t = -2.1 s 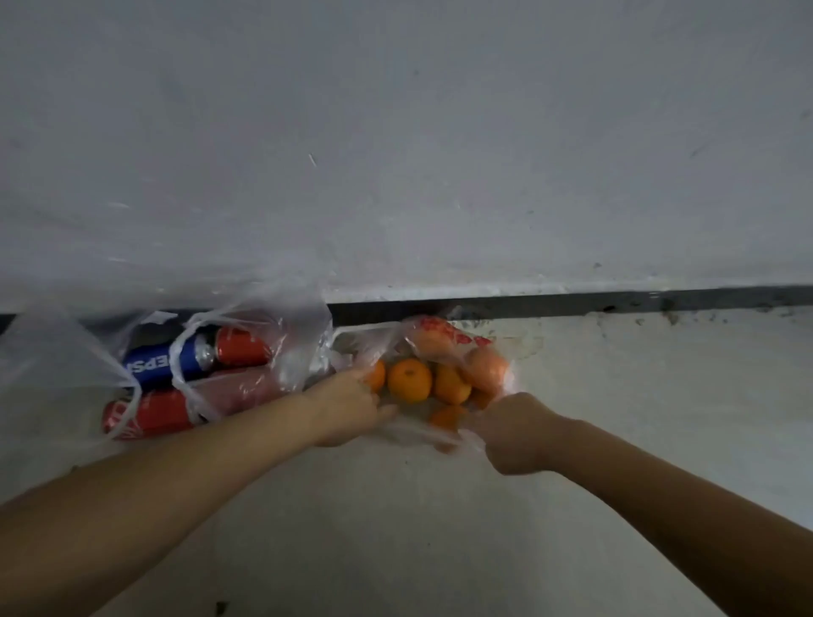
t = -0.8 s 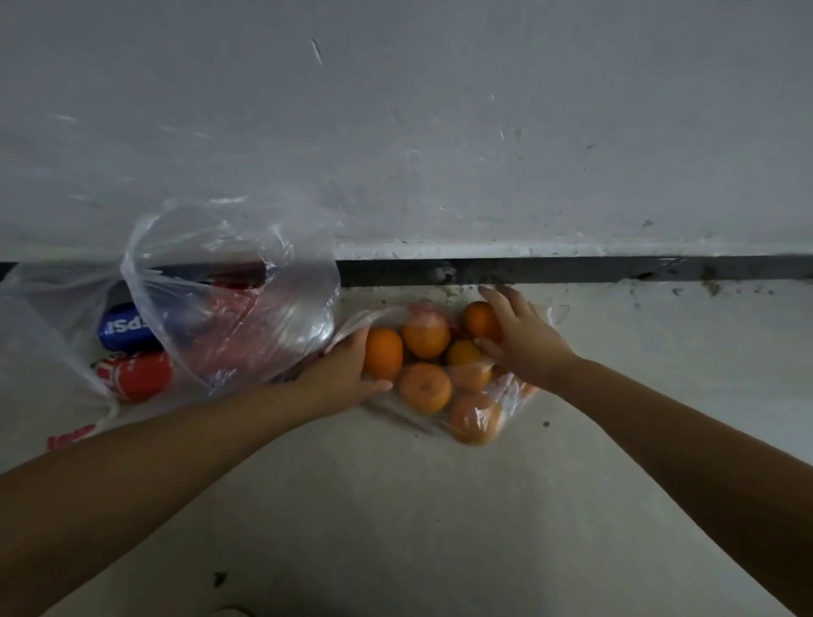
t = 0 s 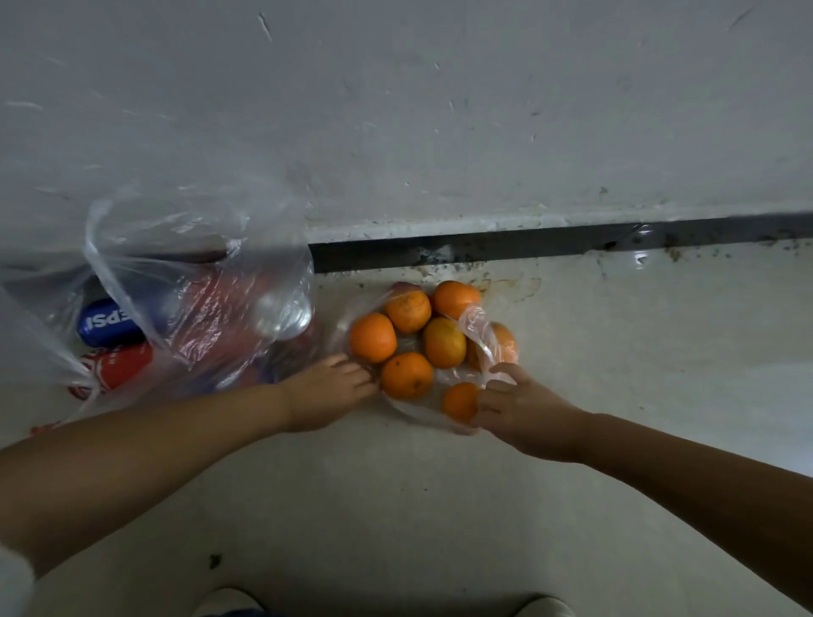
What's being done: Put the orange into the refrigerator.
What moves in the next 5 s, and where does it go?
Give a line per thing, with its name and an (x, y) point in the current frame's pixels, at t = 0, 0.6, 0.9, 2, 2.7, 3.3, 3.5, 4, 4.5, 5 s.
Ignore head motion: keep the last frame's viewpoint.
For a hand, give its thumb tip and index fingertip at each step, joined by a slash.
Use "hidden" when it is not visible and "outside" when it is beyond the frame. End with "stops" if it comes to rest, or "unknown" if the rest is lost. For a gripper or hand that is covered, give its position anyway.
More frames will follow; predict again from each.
orange: (456, 300) (456, 300) (456, 300) (465, 262) hidden hidden hidden hidden hidden hidden
orange: (406, 375) (406, 375) (406, 375) (398, 381) (437, 342) hidden hidden hidden hidden hidden
small clear plastic bag: (429, 356) (438, 341) (435, 335) (435, 335) (435, 335) hidden hidden hidden hidden hidden
left hand: (350, 397)/(363, 395) (371, 313)/(360, 294) (413, 312)/(404, 262) (396, 377)/(408, 358) (479, 378)/(479, 285) unknown
right hand: (516, 433)/(496, 429) (495, 379)/(493, 378) (495, 330)/(518, 290) (446, 263)/(467, 278) (560, 307)/(582, 241) unknown

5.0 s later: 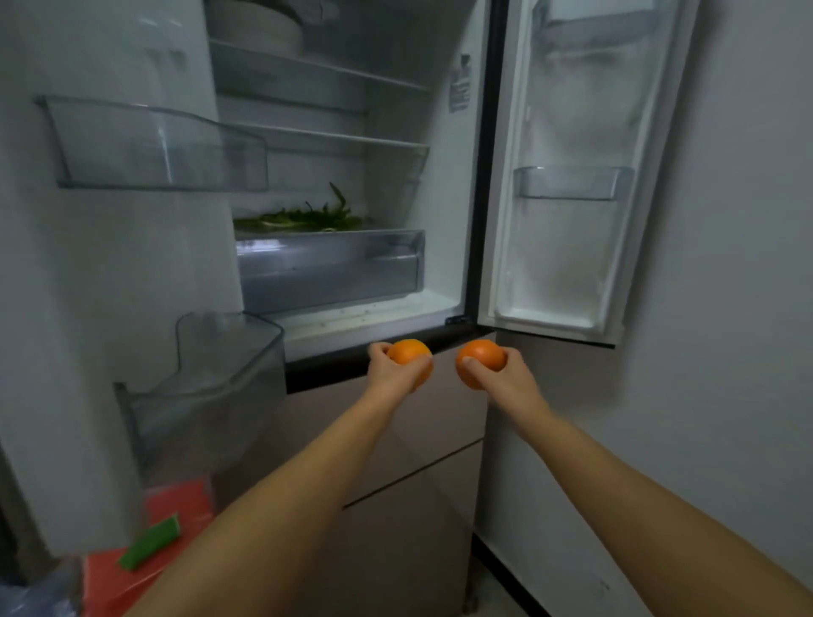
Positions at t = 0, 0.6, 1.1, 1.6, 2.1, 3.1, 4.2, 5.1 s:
orange: (479, 363) (386, 245) (387, 224) (423, 230) (439, 240) (365, 271) (370, 281) (370, 281)
orange: (409, 361) (323, 254) (303, 239) (331, 249) (341, 265) (350, 278) (342, 282) (342, 282)
clear plastic fridge drawer: (330, 270) (330, 270) (342, 267) (367, 282) stops
left hand: (429, 356)/(397, 346) (316, 238)/(323, 245) (296, 222)/(303, 232) (325, 230)/(325, 238) (339, 241)/(330, 249) (357, 285)/(348, 274) (381, 239)/(375, 238) unknown
right hand: (464, 361)/(485, 352) (388, 234)/(378, 246) (390, 216)/(380, 225) (424, 219)/(410, 234) (440, 225)/(421, 241) (366, 282)/(361, 267) (391, 235)/(385, 225) unknown

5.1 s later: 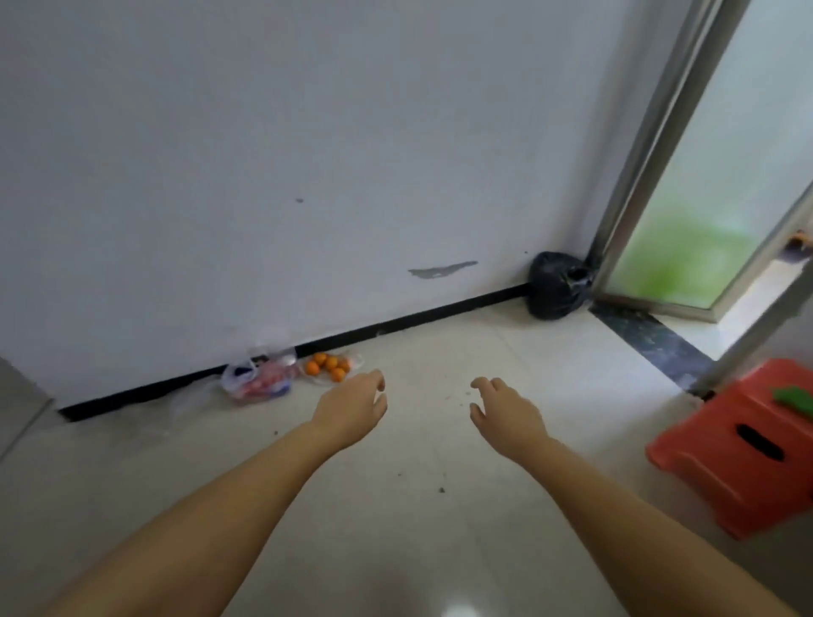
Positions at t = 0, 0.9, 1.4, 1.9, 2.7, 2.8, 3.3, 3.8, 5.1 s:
orange: (311, 368) (311, 368) (311, 368) (317, 366) (318, 297) (322, 280) (377, 237) (524, 340) hidden
orange: (338, 374) (338, 374) (338, 374) (337, 375) (341, 299) (345, 284) (399, 254) (537, 403) hidden
left hand: (385, 392)/(381, 386) (282, 308)/(282, 311) (305, 341)/(306, 345) (322, 366)/(316, 360) (324, 297)/(318, 289) (327, 281)/(322, 274) (378, 245)/(390, 228) (512, 364)/(559, 335) unknown
right hand: (473, 397)/(474, 378) (329, 298)/(330, 294) (330, 338)/(332, 338) (336, 383)/(338, 378) (336, 298)/(341, 290) (340, 284)/(345, 276) (391, 254)/(408, 241) (518, 398)/(565, 383) unknown

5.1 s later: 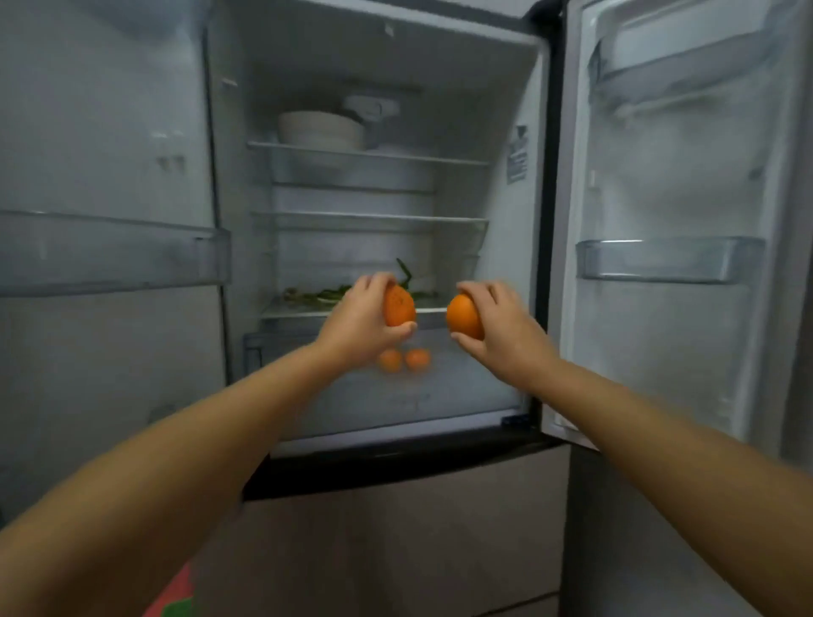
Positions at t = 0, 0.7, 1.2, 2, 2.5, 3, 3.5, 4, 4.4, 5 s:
orange: (396, 307) (333, 353) (324, 380) (322, 369) stops
orange: (465, 315) (367, 352) (354, 367) (343, 361) stops
left hand: (417, 325)/(397, 280) (350, 353)/(348, 345) (341, 380)/(339, 366) (363, 292)/(353, 284) outside/(239, 598) unknown
right hand: (452, 334)/(458, 284) (371, 355)/(356, 340) (354, 370)/(347, 355) (372, 295)/(379, 294) (296, 607)/(271, 587) unknown

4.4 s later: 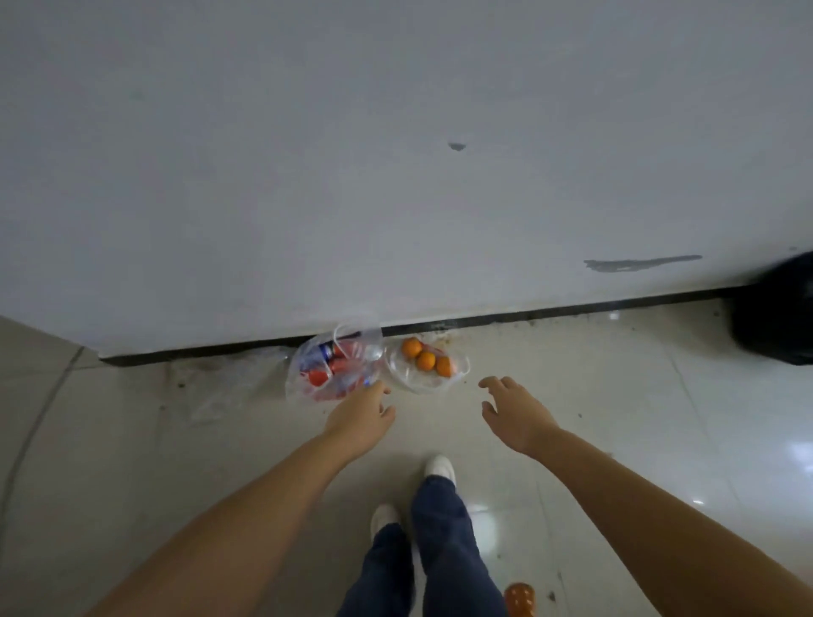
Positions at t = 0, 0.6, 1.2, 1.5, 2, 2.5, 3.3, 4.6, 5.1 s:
orange: (412, 347) (411, 347) (411, 353) (438, 349) (651, 429) hidden hidden hidden hidden
orange: (426, 361) (426, 361) (428, 360) (464, 349) (749, 499) hidden hidden hidden hidden
left hand: (392, 407)/(389, 389) (412, 355)/(416, 348) (412, 358)/(412, 338) (446, 350)/(439, 326) (670, 470)/(690, 409) unknown
right hand: (484, 400)/(480, 379) (427, 367)/(427, 354) (424, 366)/(430, 349) (454, 354)/(468, 334) (705, 493)/(785, 466) unknown

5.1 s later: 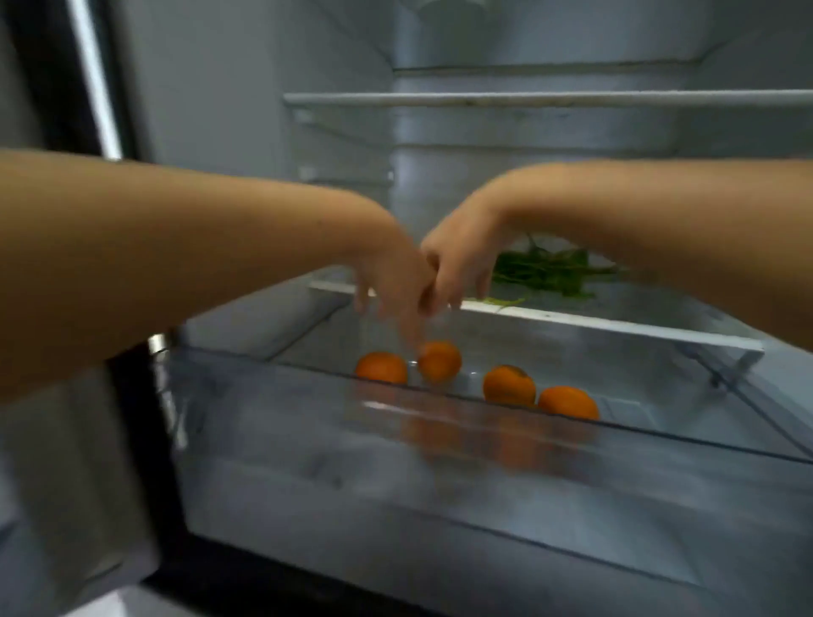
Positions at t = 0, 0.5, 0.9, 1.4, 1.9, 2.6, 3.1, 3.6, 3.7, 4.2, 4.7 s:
right hand: (425, 314)/(421, 311) (99, 450)/(139, 416) unknown

